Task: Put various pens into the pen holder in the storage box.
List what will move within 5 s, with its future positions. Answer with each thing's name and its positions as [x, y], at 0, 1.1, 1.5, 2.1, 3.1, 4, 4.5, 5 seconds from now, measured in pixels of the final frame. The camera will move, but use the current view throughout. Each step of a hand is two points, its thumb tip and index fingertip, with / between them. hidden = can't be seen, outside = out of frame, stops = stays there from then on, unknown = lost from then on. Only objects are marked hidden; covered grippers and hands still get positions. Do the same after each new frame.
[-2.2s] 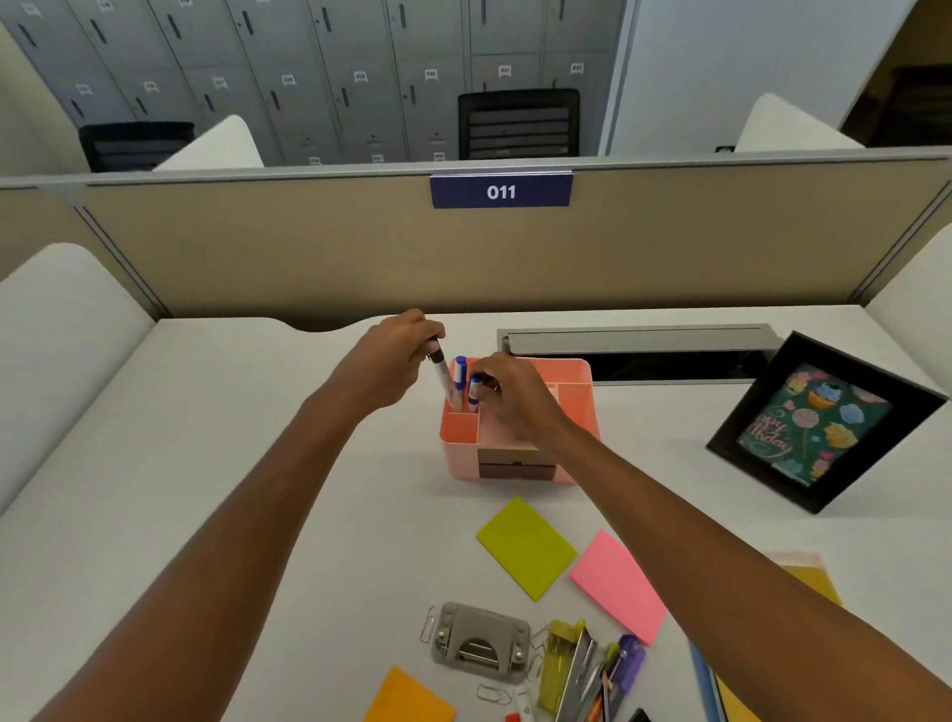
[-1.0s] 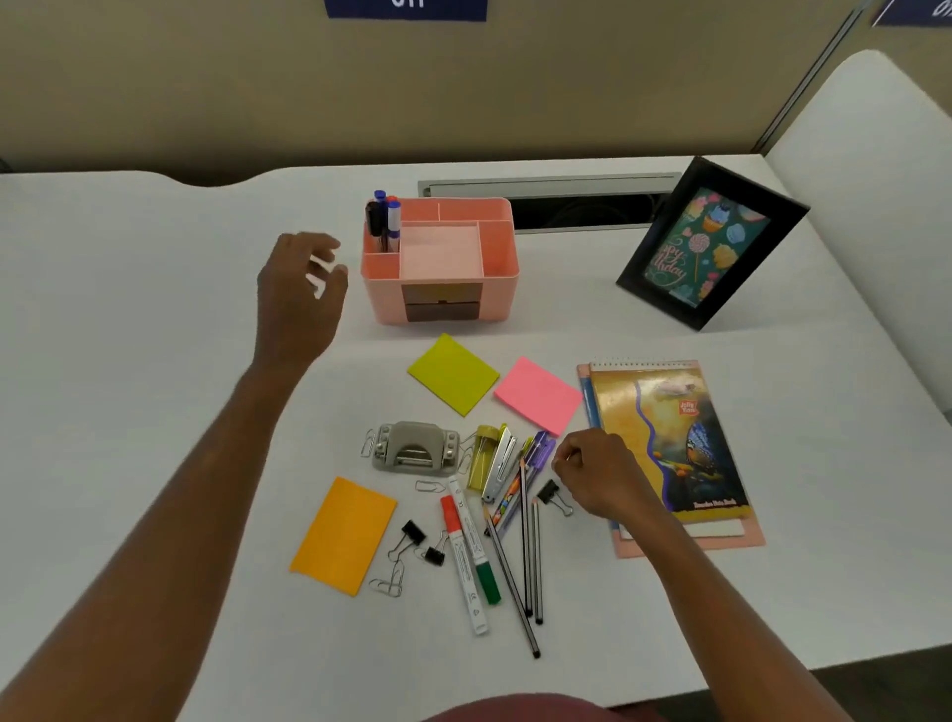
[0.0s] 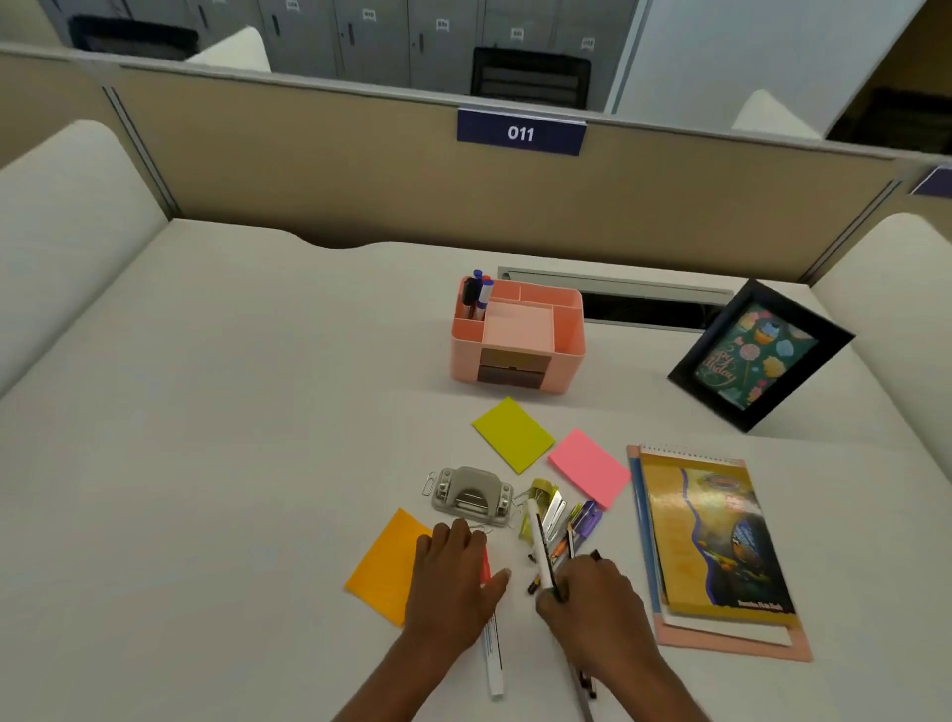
green-capped marker: [541, 548] [483, 294] [473, 306] [462, 299] stops
red-capped marker: [491, 625] [442, 447] [424, 335] [461, 271] [472, 307] stops
dark striped pencil: [576, 564] [576, 564] [576, 564] [576, 564] [576, 564] [576, 564] [576, 564] [584, 611]
dark striped pencil: [580, 692] [580, 692] [580, 692] [580, 692] [580, 692] [580, 692] [580, 692] [571, 658]
left hand: [508, 565]/[487, 544] [426, 408]/[422, 380] [415, 302]/[409, 279] [455, 242]/[448, 224] [473, 291]/[474, 282] [481, 332]/[477, 288] [458, 389]/[460, 364] [547, 601]/[534, 628]
right hand: [535, 582]/[558, 602] [486, 281]/[490, 280] [474, 284]/[474, 289] [491, 254]/[490, 261] [532, 285]/[528, 274] [559, 336]/[554, 329] [576, 421]/[572, 427] [557, 560]/[580, 564]

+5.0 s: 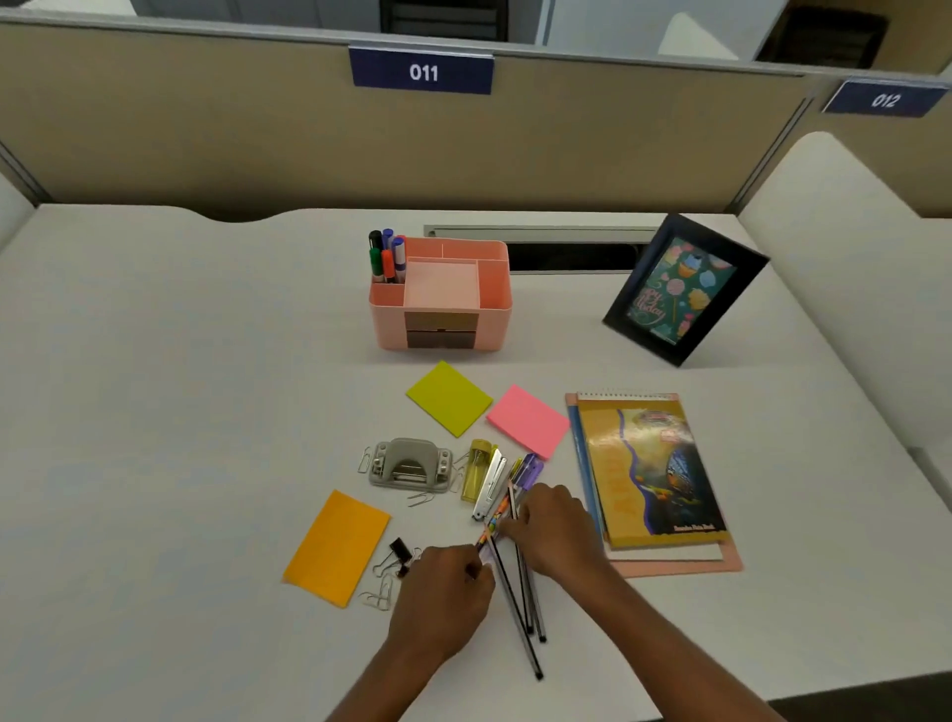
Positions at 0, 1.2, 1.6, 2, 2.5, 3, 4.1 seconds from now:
dark striped pencil: [521, 563] hidden hidden [363, 289] stops
dark striped pencil: [515, 607] hidden hidden hidden [384, 258] [370, 289] hidden
dark striped pencil: [535, 595] [535, 595] [535, 595] [535, 595] [535, 595] [535, 595] [388, 274]

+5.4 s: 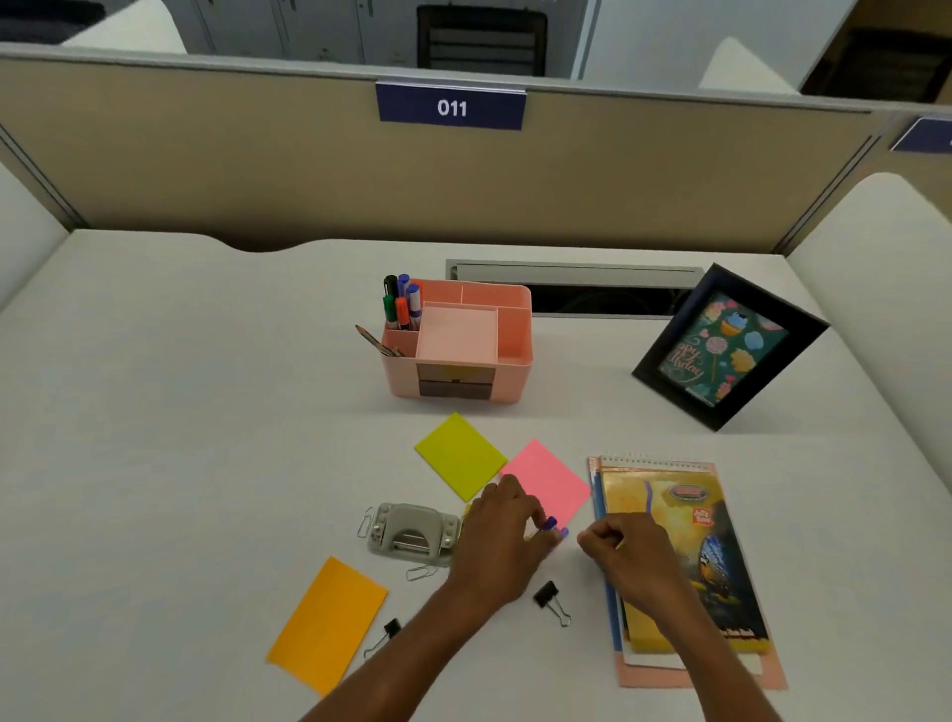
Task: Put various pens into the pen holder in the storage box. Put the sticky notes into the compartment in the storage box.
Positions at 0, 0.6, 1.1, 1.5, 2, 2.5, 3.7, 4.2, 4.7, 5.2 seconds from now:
multicolored pen with blue cap: [547, 525] [340, 462] [328, 260] [377, 327] [371, 332] [372, 341] stops
purple pen: [561, 534] [535, 598] [529, 442] [450, 297] [384, 316] [378, 342] [380, 335] stops
small translucent yellow tube: [477, 541] [477, 541] [477, 541] [477, 541] [477, 541] [477, 541] [467, 531] [475, 512] [482, 346] [458, 311]
left hand: [563, 525]/[545, 519] [326, 431]/[325, 410] [314, 233]/[299, 204] [370, 305]/[372, 292] [358, 310]/[361, 306] [361, 336]/[369, 331] [363, 582]/[348, 535] [364, 581]/[351, 545] [370, 572]/[363, 543] [373, 573]/[359, 535]
right hand: [580, 532]/[583, 550] [534, 536]/[561, 545] [562, 412]/[551, 415] [472, 271]/[480, 251] [385, 293]/[391, 286] [378, 327]/[379, 323] [461, 515]/[480, 511] [462, 507]/[490, 508] [488, 360]/[485, 357] [461, 316]/[464, 302]

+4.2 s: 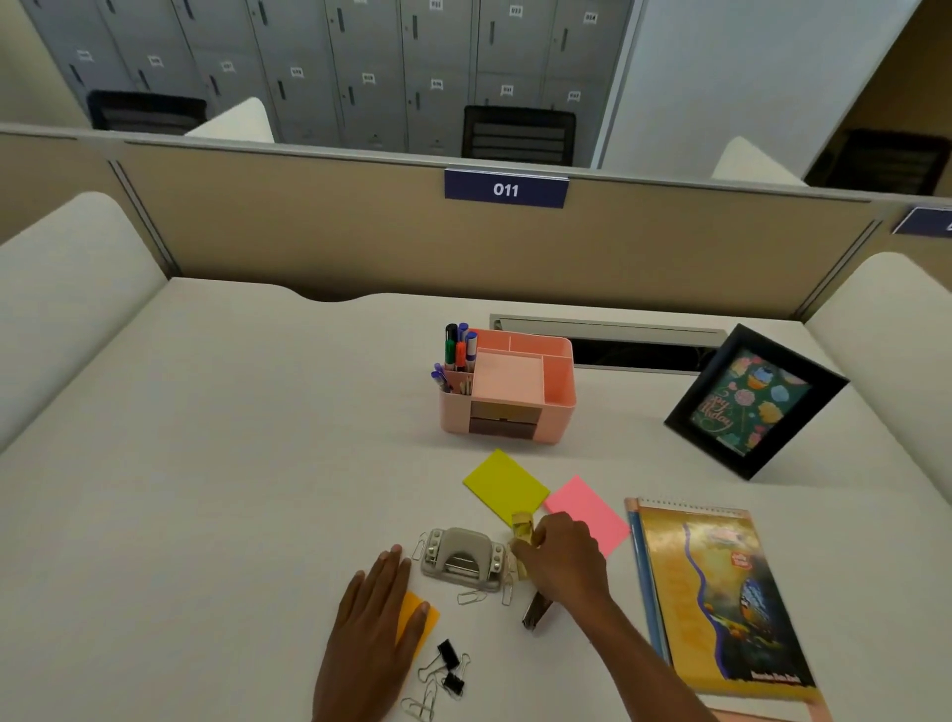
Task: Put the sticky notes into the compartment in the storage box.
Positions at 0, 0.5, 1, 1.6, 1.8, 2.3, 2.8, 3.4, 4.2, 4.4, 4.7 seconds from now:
small translucent yellow tube: [522, 542] [533, 387] [508, 357] [513, 370] stops
orange sticky note pad: [415, 621] [415, 621] [415, 621] [415, 621] [408, 616] [408, 614] [532, 541] [548, 544] [549, 300] [545, 311] [545, 339]
yellow-green sticky note pad: [506, 485] [506, 485] [506, 485] [506, 485] [506, 485] [506, 485] [506, 485] [517, 487] [509, 467] [495, 398] [503, 293]
left hand: [420, 600]/[404, 568] [426, 591]/[415, 567] [428, 593]/[412, 559] [431, 582]/[411, 552] [425, 602]/[388, 542] [402, 581]/[399, 578] [535, 511]/[528, 510] [513, 475]/[479, 451] [497, 440]/[500, 440] [483, 390]/[487, 386] [485, 285]/[486, 283]
right hand: [512, 534]/[536, 538] [539, 399]/[535, 397] [510, 361]/[513, 349] [558, 416]/[557, 402] [588, 528]/[586, 513] [597, 551]/[594, 537] [543, 517]/[533, 512] [559, 516]/[553, 518] [561, 279]/[553, 273] [555, 289]/[549, 286] [535, 319]/[536, 320]

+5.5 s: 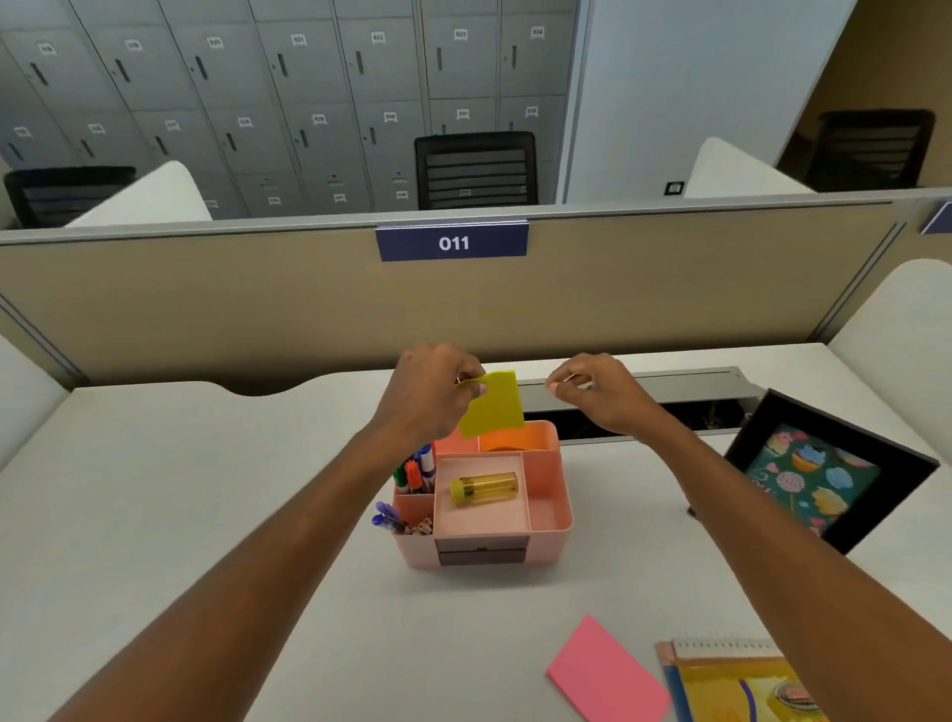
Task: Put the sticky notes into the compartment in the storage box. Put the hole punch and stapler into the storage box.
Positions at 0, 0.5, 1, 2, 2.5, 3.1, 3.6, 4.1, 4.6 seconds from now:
yellow-green sticky note pad: [489, 403] [528, 421] [523, 437] [502, 442] hidden hidden hidden hidden hidden
pink sticky note pad: [607, 674] [607, 674] [585, 682] [518, 394] [504, 441] [510, 447] stops
left hand: [485, 379]/[482, 369] [515, 399]/[525, 398] [507, 443]/[507, 440] [411, 462]/[420, 440] [360, 563]/[371, 544] outside/[435, 705] outside/[381, 676] outside/[354, 680] outside/[360, 683]
right hand: [553, 386]/[549, 388] [599, 399]/[594, 402] [580, 671]/[576, 585] [554, 373]/[544, 366] [525, 434]/[525, 430] [560, 418]/[552, 420] outside/[450, 684] outside outside/[450, 710]

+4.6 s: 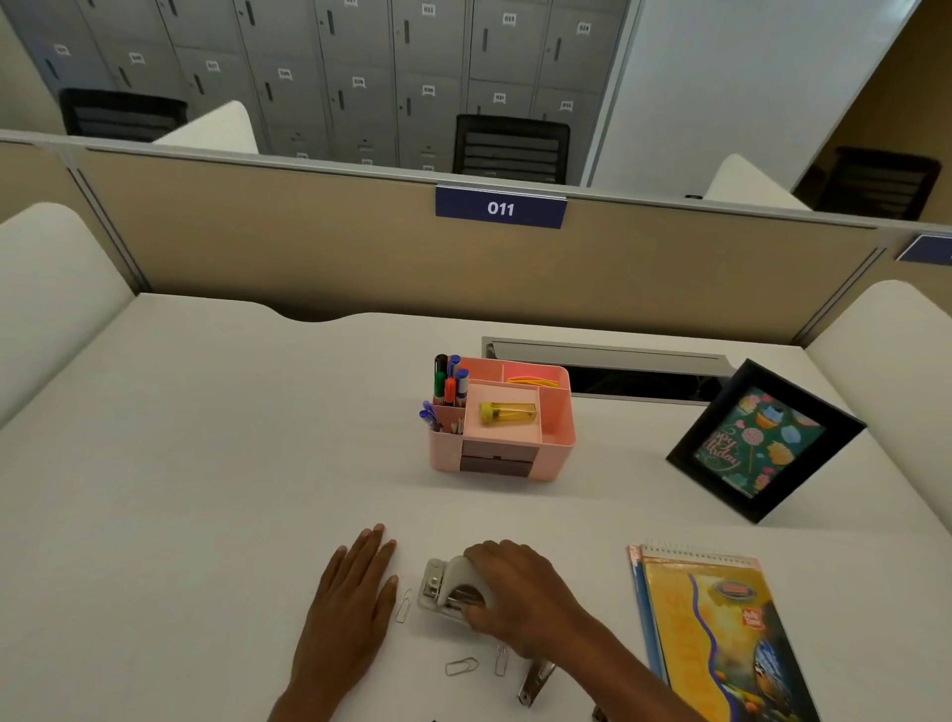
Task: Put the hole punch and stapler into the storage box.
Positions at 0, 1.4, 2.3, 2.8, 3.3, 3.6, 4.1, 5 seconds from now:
small translucent yellow tube: [507, 412] [502, 407] [505, 388] stops
gray hole punch: [457, 590] [459, 603] [454, 602] [533, 524] [598, 415] [576, 397] [559, 412] [556, 419]
left hand: [389, 577]/[389, 545] [442, 641]/[436, 575] [436, 630]/[433, 567] [438, 627]/[427, 557] [436, 624]/[430, 569] [436, 625]/[430, 569] [437, 623]/[431, 569] [413, 604]/[424, 565]
right hand: [465, 599]/[467, 559] [507, 411]/[504, 393] [472, 626]/[474, 580] [537, 531]/[549, 506] [603, 423]/[606, 397] [578, 402]/[582, 379] [559, 414]/[563, 397] [552, 430]/[552, 413]

